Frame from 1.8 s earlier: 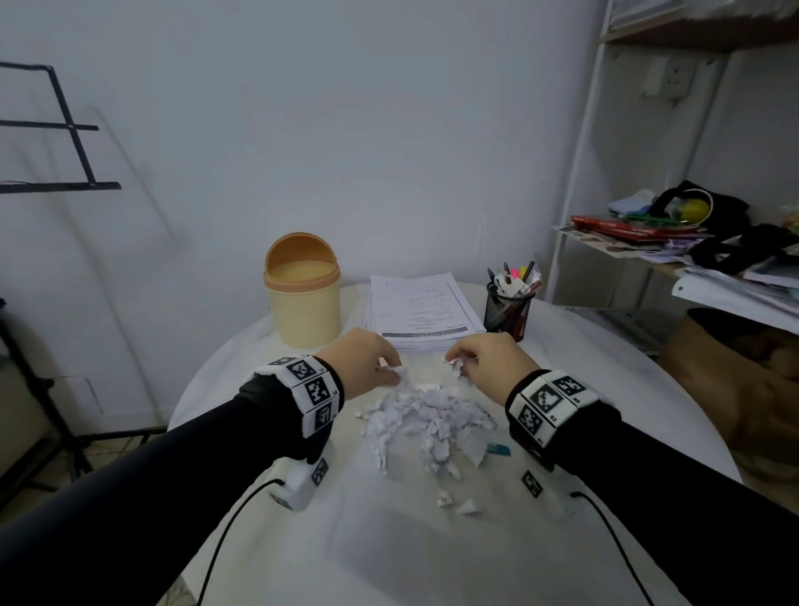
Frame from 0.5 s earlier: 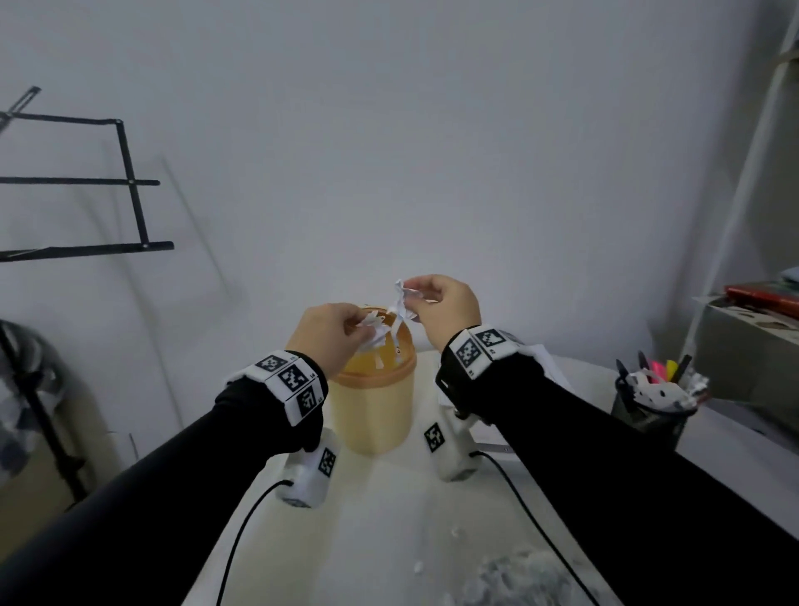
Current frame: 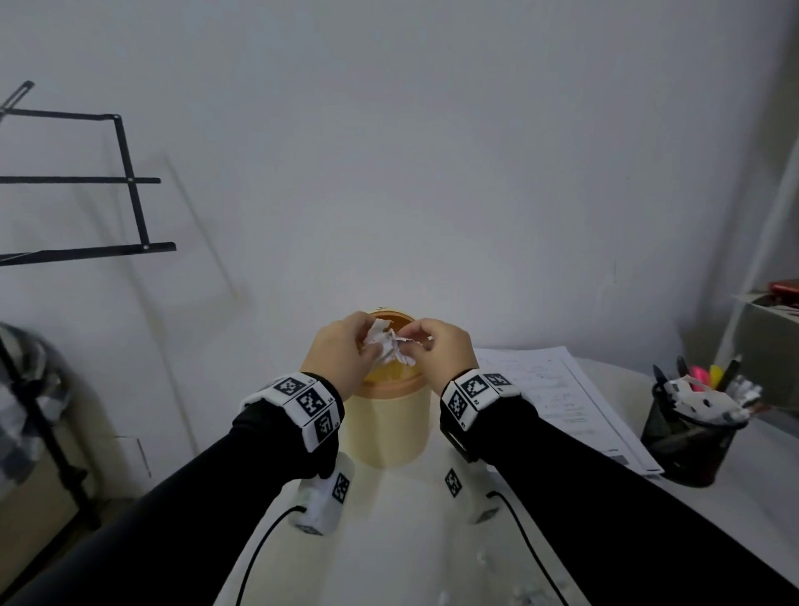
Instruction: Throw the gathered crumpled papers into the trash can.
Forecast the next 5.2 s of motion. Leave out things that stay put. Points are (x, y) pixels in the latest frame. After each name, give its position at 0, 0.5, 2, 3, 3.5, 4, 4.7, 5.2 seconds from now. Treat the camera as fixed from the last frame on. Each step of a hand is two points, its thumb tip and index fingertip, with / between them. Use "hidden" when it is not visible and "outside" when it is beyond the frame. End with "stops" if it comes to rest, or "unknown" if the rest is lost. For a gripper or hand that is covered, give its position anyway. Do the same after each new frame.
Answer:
crumpled white paper scraps: (388, 344) (388, 353) outside outside outside outside outside outside
left hand: (377, 340)/(375, 327) (384, 348)/(378, 352) (403, 380)/(396, 381) (488, 594)/(487, 538) (475, 513)/(487, 478) (456, 535)/(446, 519) outside/(587, 597) outside
right hand: (403, 344)/(398, 336) (404, 342)/(394, 338) (416, 352)/(407, 355) outside/(529, 574) (591, 596)/(562, 557) outside/(493, 580) outside outside

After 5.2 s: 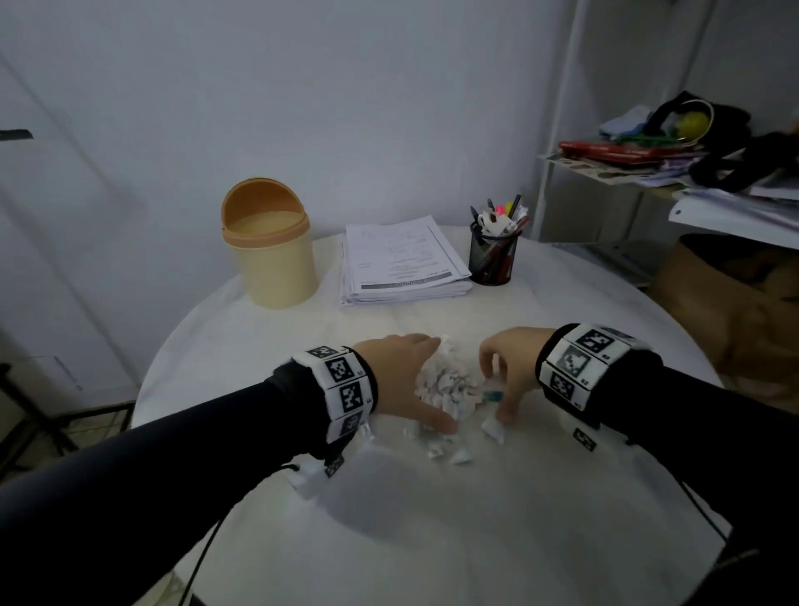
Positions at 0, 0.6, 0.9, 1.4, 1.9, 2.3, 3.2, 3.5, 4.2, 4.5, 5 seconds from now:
crumpled white paper scraps: (447, 389) (411, 391) (410, 394) (409, 365) (412, 362) (413, 362) (310, 217) (278, 194) (271, 216) (365, 356) (262, 214)
left hand: (458, 426)/(442, 339) (421, 404)/(413, 347) (405, 401)/(401, 370) (390, 357)/(392, 350) (393, 354)/(391, 336) (389, 352)/(382, 336) (292, 213)/(282, 206) (271, 196)/(264, 191) (251, 210)/(260, 211) (255, 214)/(265, 208) (257, 211)/(257, 206)
right hand: (499, 421)/(488, 379) (440, 408)/(422, 365) (441, 416)/(427, 382) (435, 359)/(438, 362) (438, 347)/(424, 343) (439, 347)/(429, 341) (326, 225)/(325, 223) (282, 196)/(280, 196) (281, 206)/(271, 203) (275, 207)/(263, 203) (262, 208)/(267, 205)

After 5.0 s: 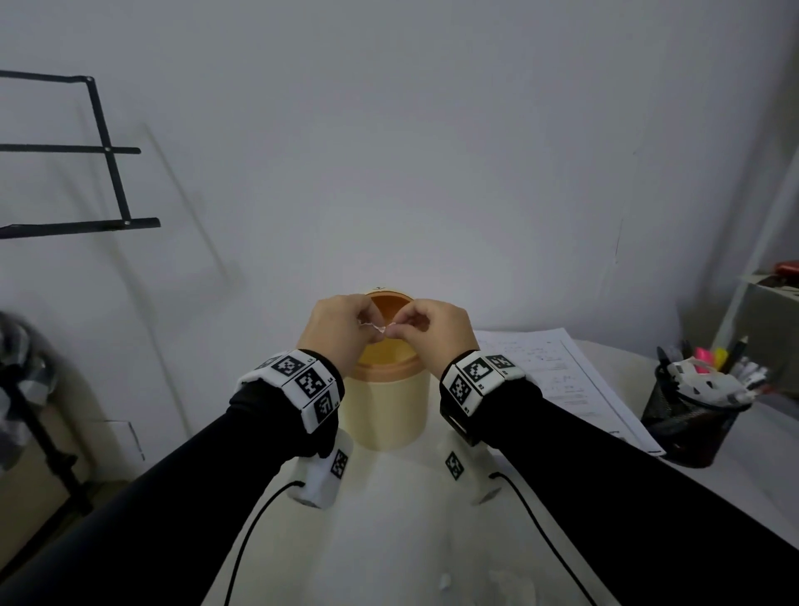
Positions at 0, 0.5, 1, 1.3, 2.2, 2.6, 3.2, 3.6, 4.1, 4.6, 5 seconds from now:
crumpled white paper scraps: (378, 329) outside outside outside outside outside outside (572, 597) (562, 557) (517, 439) (428, 315)
left hand: (378, 332)/(379, 326) (367, 330)/(394, 315) (402, 337)/(415, 319) (471, 402)/(474, 394) outside outside outside outside/(558, 578) (539, 595)/(534, 547) (486, 458)/(482, 433) (396, 320)/(391, 310)
right hand: (385, 330)/(390, 326) (411, 335)/(409, 321) (464, 372)/(454, 358) (516, 474)/(504, 463) outside outside outside outside outside/(631, 576) (565, 448)/(546, 428) (450, 308)/(447, 294)

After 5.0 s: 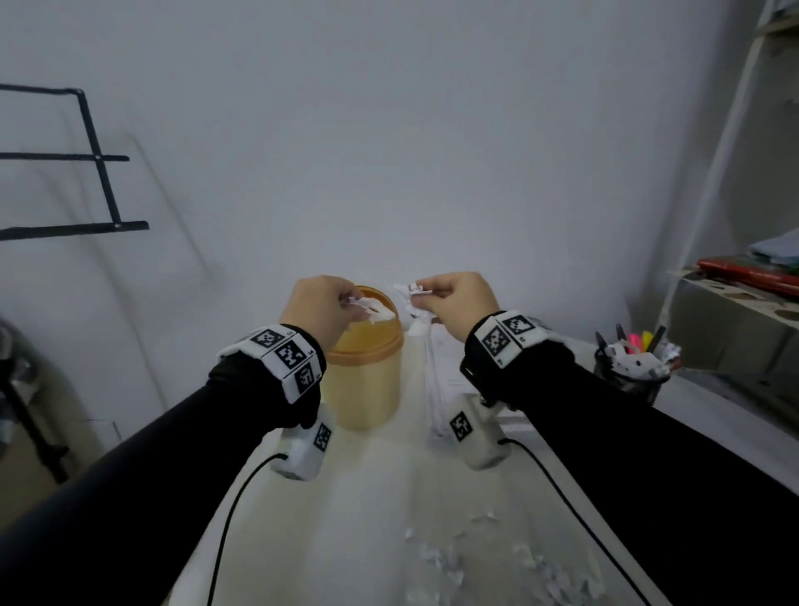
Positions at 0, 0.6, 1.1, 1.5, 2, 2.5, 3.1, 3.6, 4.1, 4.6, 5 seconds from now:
crumpled white paper scraps: (396, 306) (362, 327) (361, 328) (368, 329) (375, 323) outside outside outside outside outside outside
left hand: (367, 311)/(363, 302) (347, 323)/(352, 316) (351, 327)/(355, 321) (362, 329)/(361, 325) (357, 330)/(353, 324) (348, 317)/(360, 309) (409, 511)/(420, 505) (430, 568)/(434, 567) (468, 568)/(473, 558) outside/(573, 545) outside
right hand: (415, 300)/(413, 288) (369, 315)/(363, 306) (364, 323)/(359, 316) (367, 321)/(372, 325) (375, 327)/(375, 321) (375, 323)/(375, 321) (429, 430)/(424, 422) (453, 506)/(442, 511) (518, 559)/(491, 549) (676, 589)/(622, 548) outside

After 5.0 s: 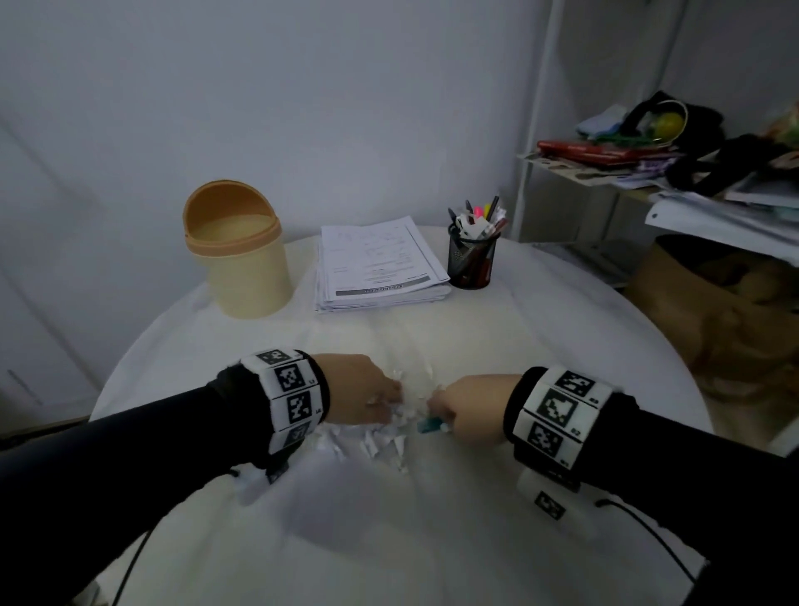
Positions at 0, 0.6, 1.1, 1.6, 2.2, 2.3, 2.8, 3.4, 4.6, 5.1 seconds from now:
crumpled white paper scraps: (399, 419) (398, 431) (377, 427) (362, 417) (352, 411) (350, 412) (356, 408) (356, 386) (260, 211) (257, 236)
left hand: (397, 410)/(407, 394) (415, 406)/(423, 390) (392, 464)/(411, 384) (366, 441)/(375, 384) (340, 441)/(358, 386) (340, 432)/(353, 384) (342, 416)/(351, 391) (326, 361)/(337, 346) (229, 203)/(237, 198) (223, 216)/(227, 210)
right hand: (453, 421)/(449, 420) (443, 437)/(450, 420) (444, 446)/(450, 418) (393, 435)/(395, 408) (371, 447)/(372, 402) (359, 443)/(360, 396) (373, 406)/(357, 392) (370, 377)/(359, 369) (245, 197)/(248, 199) (247, 222)/(244, 226)

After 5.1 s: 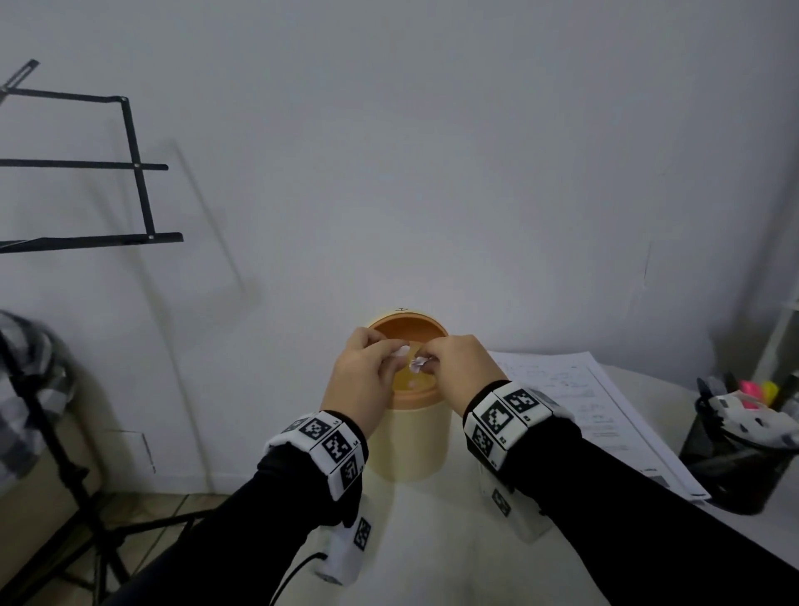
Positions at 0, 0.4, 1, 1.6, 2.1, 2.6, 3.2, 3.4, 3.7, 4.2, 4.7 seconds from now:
crumpled white paper scraps: (412, 360) (409, 365) (417, 363) (426, 358) outside outside outside outside outside outside (548, 579)
left hand: (399, 352)/(403, 343) (401, 350)/(399, 356) (409, 353)/(405, 357) (393, 348)/(393, 347) (437, 375)/(438, 376) outside outside outside outside outside outside
right hand: (422, 361)/(415, 362) (419, 376)/(424, 368) (430, 362)/(419, 361) (432, 358)/(418, 361) (451, 382)/(442, 377) outside/(538, 605) outside outside outside outside outside

